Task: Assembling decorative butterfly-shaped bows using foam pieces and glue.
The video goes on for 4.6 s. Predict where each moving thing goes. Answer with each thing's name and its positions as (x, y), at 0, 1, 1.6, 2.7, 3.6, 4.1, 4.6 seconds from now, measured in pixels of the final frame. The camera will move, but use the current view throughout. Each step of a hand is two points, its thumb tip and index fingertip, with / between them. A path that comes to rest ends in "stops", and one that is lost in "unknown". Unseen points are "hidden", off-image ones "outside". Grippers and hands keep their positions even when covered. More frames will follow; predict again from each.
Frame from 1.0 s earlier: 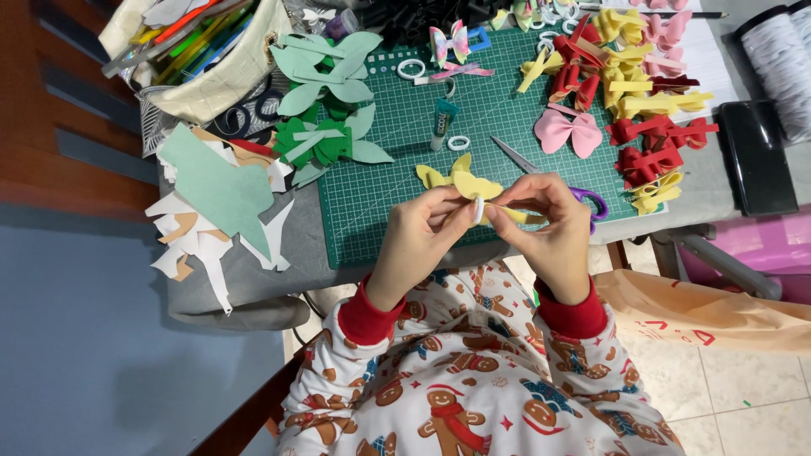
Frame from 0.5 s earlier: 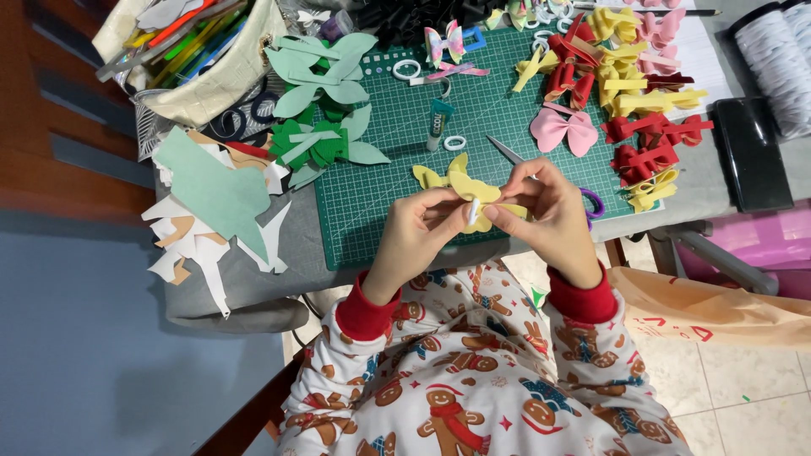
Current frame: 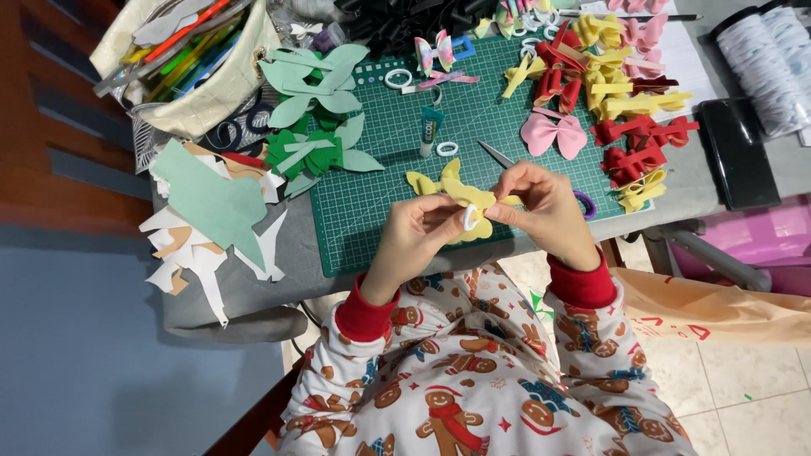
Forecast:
yellow foam butterfly bow with white hair tie: (471, 210) (467, 205) (472, 209) (472, 211) (449, 202) (435, 204) (438, 204)
left hand: (467, 217)/(475, 207) (463, 211)/(463, 201) (467, 216)/(471, 207) (469, 215)/(472, 205) (449, 206)/(450, 193) (438, 206)/(439, 196) (439, 206)/(441, 196)
right hand: (491, 212)/(503, 196) (475, 214)/(496, 184) (479, 216)/(503, 187) (482, 217)/(503, 190) (486, 188)/(501, 177) (486, 185)/(494, 184) (487, 184)/(494, 182)

